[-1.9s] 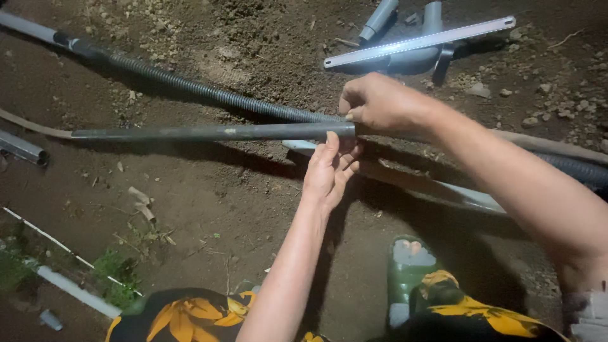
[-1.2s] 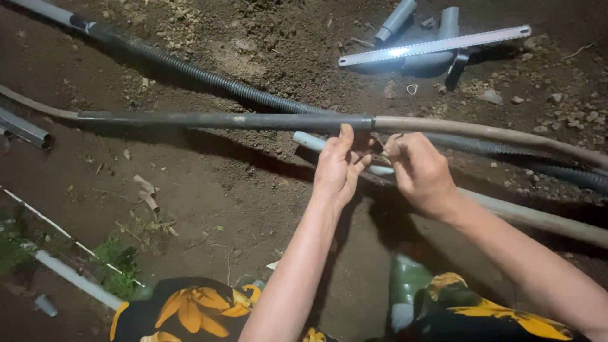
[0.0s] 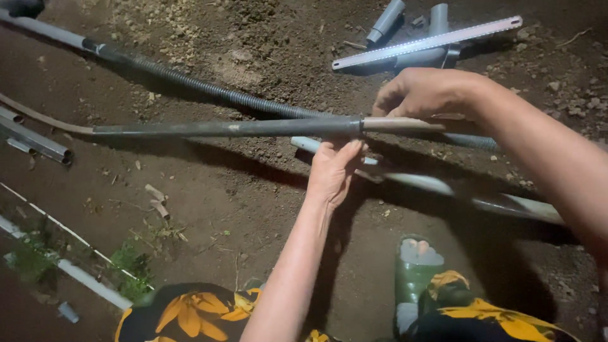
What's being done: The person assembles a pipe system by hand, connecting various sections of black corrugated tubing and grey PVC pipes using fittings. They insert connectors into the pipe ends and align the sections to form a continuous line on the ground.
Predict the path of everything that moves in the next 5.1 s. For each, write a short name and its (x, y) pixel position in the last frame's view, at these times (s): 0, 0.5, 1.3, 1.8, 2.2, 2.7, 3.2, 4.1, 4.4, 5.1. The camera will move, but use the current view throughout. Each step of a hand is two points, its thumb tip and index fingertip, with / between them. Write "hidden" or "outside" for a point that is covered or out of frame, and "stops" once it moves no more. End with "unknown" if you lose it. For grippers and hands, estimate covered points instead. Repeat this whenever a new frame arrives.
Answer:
left hand: (362, 142)/(354, 139) (371, 129)/(355, 121) (350, 137)/(355, 124) (352, 132)/(360, 123) (351, 135)/(359, 125) (352, 133)/(361, 122) (353, 132)/(361, 119) (351, 128)/(361, 120) (350, 131)/(359, 121) (353, 129)/(366, 145)
right hand: (384, 125)/(378, 124) (379, 132)/(364, 129) (374, 102)/(365, 102) (369, 131)/(361, 126) (376, 142)/(368, 135) (383, 146)/(374, 142) (363, 136)/(364, 116) (370, 130)/(371, 132) (372, 133)/(377, 135) (367, 137)/(375, 134)

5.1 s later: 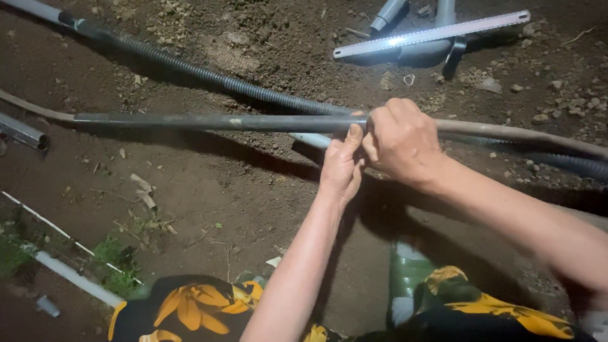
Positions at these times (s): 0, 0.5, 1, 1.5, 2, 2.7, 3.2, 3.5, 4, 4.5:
thin tie wire: hidden (371, 126) (374, 151) (381, 149) (359, 171) (335, 204) hidden hidden hidden hidden
left hand: (360, 122)/(373, 139) (361, 112)/(373, 134) (348, 114)/(363, 118) (346, 117)/(361, 124) (372, 177)/(359, 152) (309, 233)/(306, 212) (317, 188)/(311, 171) (318, 180)/(315, 166) stops
right hand: (375, 130)/(383, 128) (378, 133)/(387, 133) (389, 157)/(387, 155) (395, 148)/(388, 147) (361, 157)/(361, 164) (345, 209)/(334, 206) (298, 157)/(283, 155) (378, 30)/(348, 10) (378, 75)/(390, 74) (384, 93)/(392, 81)

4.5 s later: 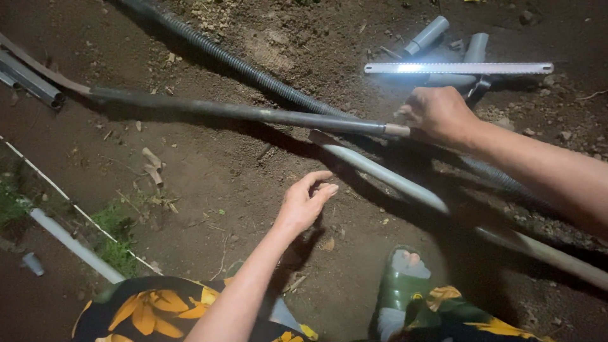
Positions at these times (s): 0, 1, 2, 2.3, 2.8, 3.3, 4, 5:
dark grey smooth pipe: (239, 112) (233, 137) (226, 149) (228, 145) (228, 144) (227, 139) (227, 139) (237, 112)
beige hose: (404, 132) (379, 167) (382, 193) (420, 196) (511, 97) (538, 100) stops
black rubber strip: hidden hidden hidden hidden (359, 182) (359, 181) (359, 180) (372, 138)
left hand: (334, 189)/(329, 174) (326, 166)/(320, 180) (312, 187)/(317, 169) (339, 164)/(319, 167) (310, 175)/(322, 167) (308, 174)/(321, 159) (312, 172)/(322, 162) (330, 125)/(345, 124)
right hand: (405, 118)/(414, 107) (377, 169)/(374, 173) (398, 208)/(397, 199) (431, 219)/(444, 215) (521, 114)/(533, 94) (375, 181)/(360, 165) (366, 185)/(357, 165) (389, 135)/(381, 138)

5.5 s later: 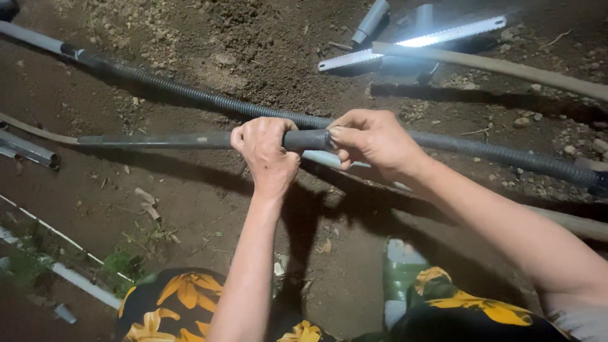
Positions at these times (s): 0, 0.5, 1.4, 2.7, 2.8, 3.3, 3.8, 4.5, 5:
black rubber strip: (330, 140) (334, 144) (327, 137) (334, 147) (334, 148) (330, 137) (332, 144) (334, 154) (336, 142)
left hand: (281, 142)/(294, 135) (291, 134)/(299, 140) (276, 134)/(289, 132) (285, 138)/(299, 136) (287, 135)/(297, 135) (284, 134)/(294, 131) (285, 141)/(294, 133) (289, 163)/(292, 139) (283, 148)/(294, 133)
right hand: (331, 134)/(329, 131) (336, 136)/(333, 138) (334, 160)/(331, 140) (332, 151)/(334, 161) (333, 158)/(335, 160) (333, 140)/(333, 135) (326, 154)/(343, 161) (331, 162)/(352, 173) (335, 131)/(331, 177)

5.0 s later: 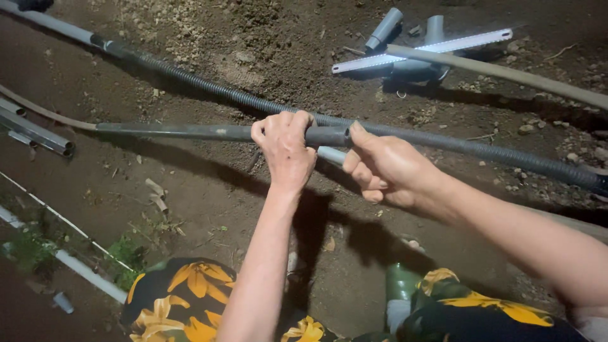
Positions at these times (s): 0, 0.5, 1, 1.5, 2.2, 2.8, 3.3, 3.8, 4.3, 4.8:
black rubber strip: (349, 139) (342, 141) (347, 143) (353, 145) (344, 147) (340, 122) (349, 135) (343, 133) (338, 161) (349, 147)
left hand: (297, 143)/(310, 128) (299, 146)/(311, 132) (303, 162)/(310, 139) (296, 147)/(304, 130) (297, 150)/(305, 135) (297, 158)/(306, 140) (299, 159)/(306, 138) (302, 163)/(309, 141) (303, 163)/(310, 139) (298, 158)/(308, 139)
right hand: (351, 125)/(344, 169) (344, 138)/(350, 143) (346, 156)/(360, 163) (359, 156)/(370, 157) (339, 163)/(349, 168) (354, 106)/(354, 113) (365, 143)/(354, 136) (337, 125)/(343, 126) (337, 187)/(334, 186) (364, 156)/(354, 146)

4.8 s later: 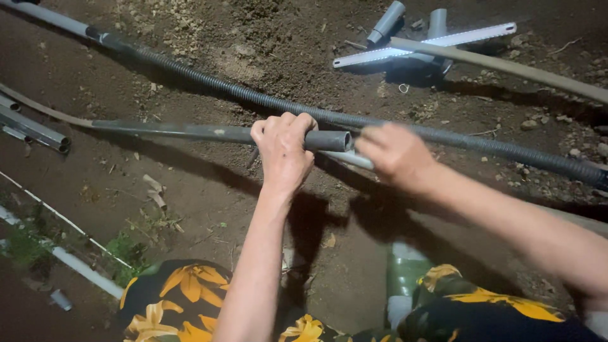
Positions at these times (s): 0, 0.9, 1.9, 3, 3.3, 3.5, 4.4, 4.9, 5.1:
black rubber strip: (351, 143) (325, 180) (366, 110) (336, 188) (336, 182) (339, 184) (331, 183) (337, 183) (335, 189)
left hand: (299, 154)/(310, 135) (304, 160)/(313, 137) (314, 162)/(320, 137) (341, 196)/(329, 185) (340, 188)/(333, 179) (336, 188)/(333, 181) (329, 186)/(321, 173) (334, 189)/(327, 180) (326, 190)/(322, 177)
right hand: (367, 152)/(356, 142) (331, 212)/(304, 207) (373, 110)/(362, 107) (349, 195)/(340, 185) (348, 190)/(335, 179) (343, 193)/(342, 182) (338, 187)/(332, 181) (338, 194)/(337, 173) (336, 194)/(331, 178)

